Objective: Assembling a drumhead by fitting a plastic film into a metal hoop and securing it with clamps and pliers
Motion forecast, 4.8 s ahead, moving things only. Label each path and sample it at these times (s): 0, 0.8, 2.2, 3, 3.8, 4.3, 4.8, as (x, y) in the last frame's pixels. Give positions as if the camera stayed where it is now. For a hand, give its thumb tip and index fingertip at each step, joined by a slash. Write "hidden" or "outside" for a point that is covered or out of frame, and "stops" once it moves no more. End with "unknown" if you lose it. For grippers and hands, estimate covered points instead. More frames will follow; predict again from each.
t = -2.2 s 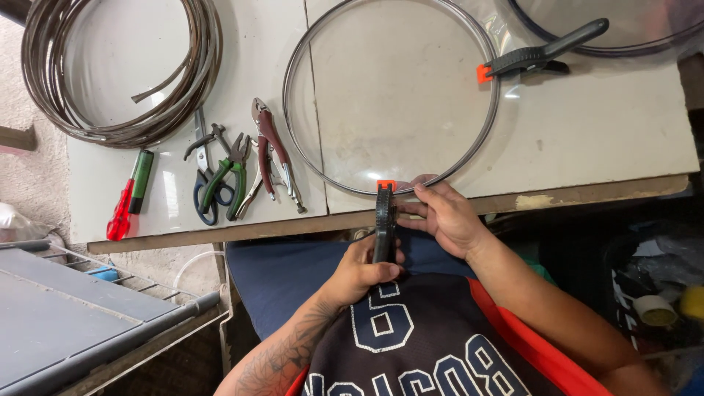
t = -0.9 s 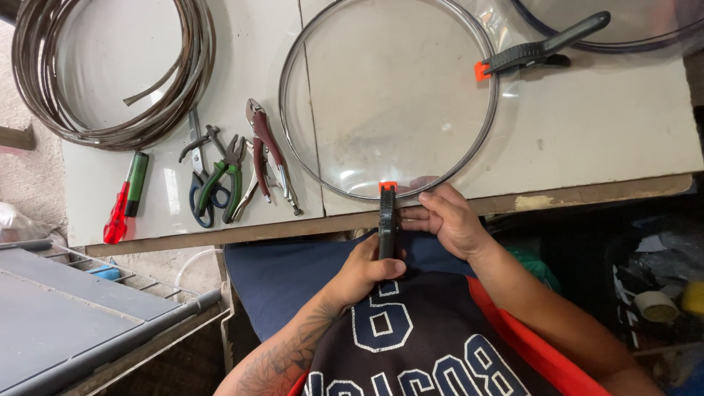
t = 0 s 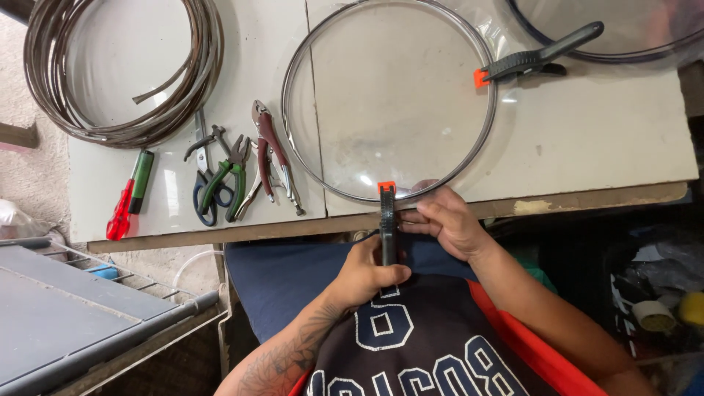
black spring clamp with orange tips: (388, 224) (386, 239) (369, 251) (370, 245) (385, 231) (383, 240) (389, 227)
left hand: (411, 275)/(401, 258) (398, 297)/(393, 272) (384, 307)/(382, 272) (384, 299)/(382, 272) (403, 283)/(399, 259) (400, 290)/(397, 273) (407, 278)/(400, 260)
right hand: (418, 206)/(414, 191) (406, 201)/(419, 191) (395, 200)/(407, 189) (391, 184)/(403, 190) stops

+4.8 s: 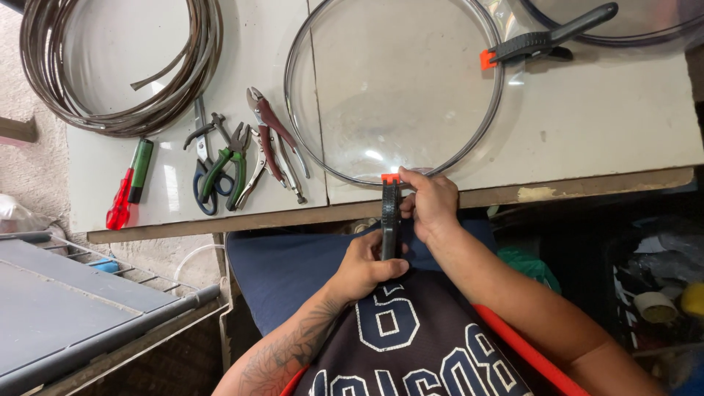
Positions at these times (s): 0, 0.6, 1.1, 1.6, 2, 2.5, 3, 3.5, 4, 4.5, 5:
left hand: (408, 266)/(402, 249) (409, 258)/(400, 249) (408, 248)/(396, 245) (409, 243)/(397, 246) (407, 238)/(395, 244) (405, 237)/(394, 244) (407, 235)/(395, 241) (375, 224)/(385, 223) (361, 212)/(357, 207) (400, 243)/(392, 240) (403, 242)/(392, 245)
right hand: (396, 168)/(411, 181) (397, 166)/(412, 179) (407, 167)/(414, 176) (399, 171)/(408, 177) (399, 172)/(407, 178) (399, 173)/(407, 178) (398, 170)/(404, 180) (412, 178)/(414, 181) (420, 182)/(419, 184) (394, 172)/(395, 192) (396, 171)/(395, 191)

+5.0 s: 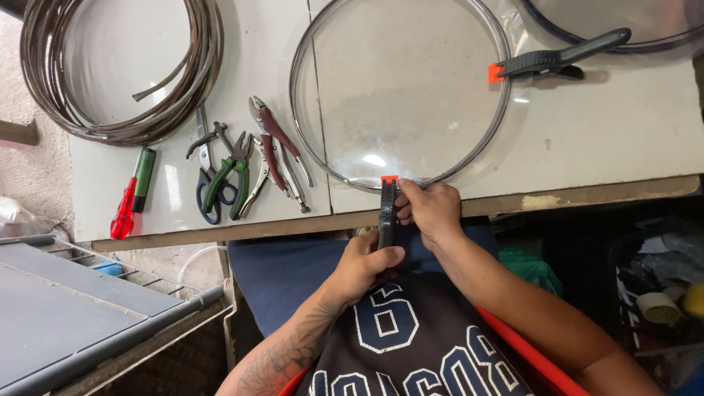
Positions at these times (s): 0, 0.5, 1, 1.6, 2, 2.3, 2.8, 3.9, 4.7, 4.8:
metal hoop with clear plastic film: (400, 89) (400, 88) (400, 89) (397, 103) (423, 84) (439, 75) (431, 71) (425, 73) (431, 72) (431, 74)
black spring clamp with orange tips: (387, 216) (389, 224) (289, 69) stops
black spring clamp with orange tips: (549, 62) (549, 62) (549, 62) (557, 81) (515, 193) (450, 208) (418, 201) (417, 198) (384, 238) (381, 236)
left hand: (408, 251)/(397, 253) (397, 239)/(397, 236) (355, 203)/(347, 196) (348, 189)/(340, 201) (334, 75)/(320, 92) (378, 21)/(340, 26) (389, 225)/(387, 237) (445, 238)/(430, 230) (401, 296)/(387, 252) (399, 290)/(386, 253)
right hand: (400, 179)/(399, 198) (411, 185)/(406, 201) (495, 169)/(495, 169) (587, 80)/(610, 41) (547, 224)/(549, 201) (459, 268)/(458, 232) (449, 223)/(440, 208) (431, 179)/(433, 181) (416, 182)/(436, 161) (414, 178)/(433, 162)

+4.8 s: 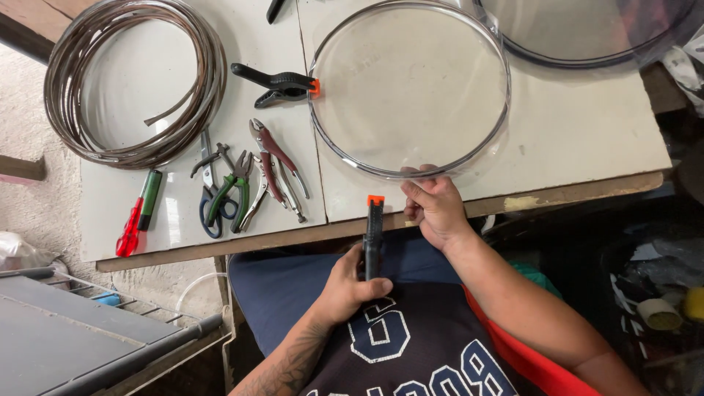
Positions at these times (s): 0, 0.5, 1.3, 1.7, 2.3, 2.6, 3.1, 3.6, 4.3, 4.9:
black spring clamp with orange tips: (373, 238) (376, 233) (395, 217) (396, 213) (387, 218) (386, 219) (390, 222) (390, 221) (392, 221) (394, 218)
left hand: (391, 287)/(379, 256) (394, 278)/(383, 261) (410, 260)/(398, 254) (411, 255)/(399, 252) (405, 262)/(393, 257) stops
right hand: (401, 182)/(418, 169) (402, 161)/(407, 178) (402, 159)/(408, 177) (405, 158)/(409, 176) (400, 155)/(403, 170) (401, 156)/(405, 169) (400, 158)/(404, 170) stops

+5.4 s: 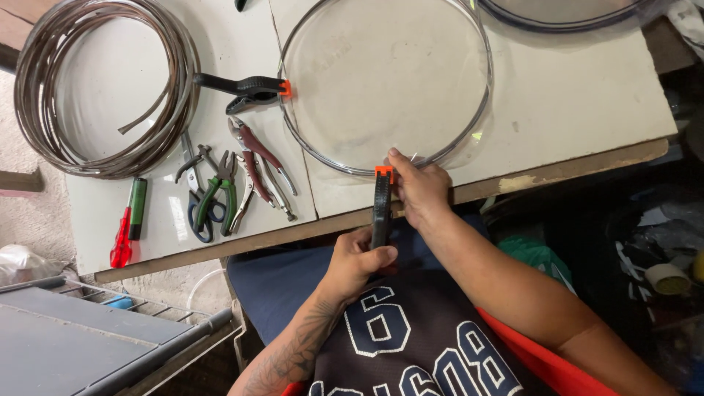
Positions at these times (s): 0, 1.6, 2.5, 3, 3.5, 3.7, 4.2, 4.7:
metal hoop with clear plastic film: (386, 80) (380, 85) (380, 85) (380, 85) (408, 96) (439, 110) (434, 120) (428, 125)
black spring clamp with orange tips: (381, 207) (383, 198) (302, 158) stops
black spring clamp with orange tips: (240, 4) (240, 4) (240, 4) (240, 4) (240, 4) (240, 4) (240, 4) outside
left hand: (402, 251)/(390, 253) (412, 231)/(387, 213) (357, 220)/(349, 210) (337, 194)/(324, 185) (309, 169)/(308, 159) (307, 135)/(318, 133) (292, 58)/(288, 60) (252, 17)/(252, 11)
right hand: (379, 145)/(387, 162) (440, 185)/(436, 189) unknown

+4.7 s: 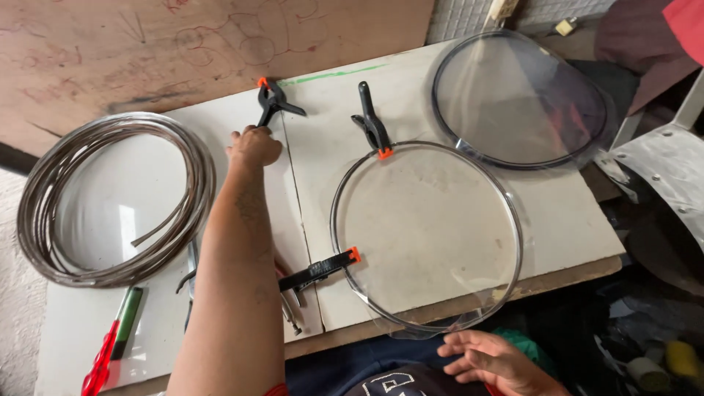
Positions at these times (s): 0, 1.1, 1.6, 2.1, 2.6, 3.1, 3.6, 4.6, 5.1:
metal hoop with clear plastic film: (426, 236) (432, 224) (439, 216) (433, 219) (439, 210) (431, 227) (417, 225) (393, 211) (387, 221)
black spring clamp with orange tips: (273, 102) (218, 143) stops
locking pliers with maroon handles: (288, 297) (253, 312) (225, 321) (225, 321) (217, 285) (241, 274) (248, 271) stops
green-handled cutting pliers: (217, 297) (217, 297) (216, 291) (184, 289) stops
blue-handled scissors: (192, 264) (192, 264) (192, 264) (167, 301) stops
small dark metal hand tool: (186, 279) (186, 279) (186, 279) (172, 265) stops
left hand: (272, 143)/(270, 136) (249, 238)/(240, 230) (258, 305)/(239, 297) (221, 299)/(210, 277) (251, 275)/(229, 256) (256, 284)/(240, 255) (363, 335)/(348, 308) (338, 293)/(322, 279) (322, 288)/(306, 276)
right hand: (469, 346)/(448, 341) (520, 227)/(537, 218) (523, 217)/(534, 209) (521, 224)/(532, 220) (519, 212)/(529, 209) (515, 230)/(522, 230) (512, 234)/(527, 227) (488, 247)/(501, 239) (468, 273)/(473, 280)

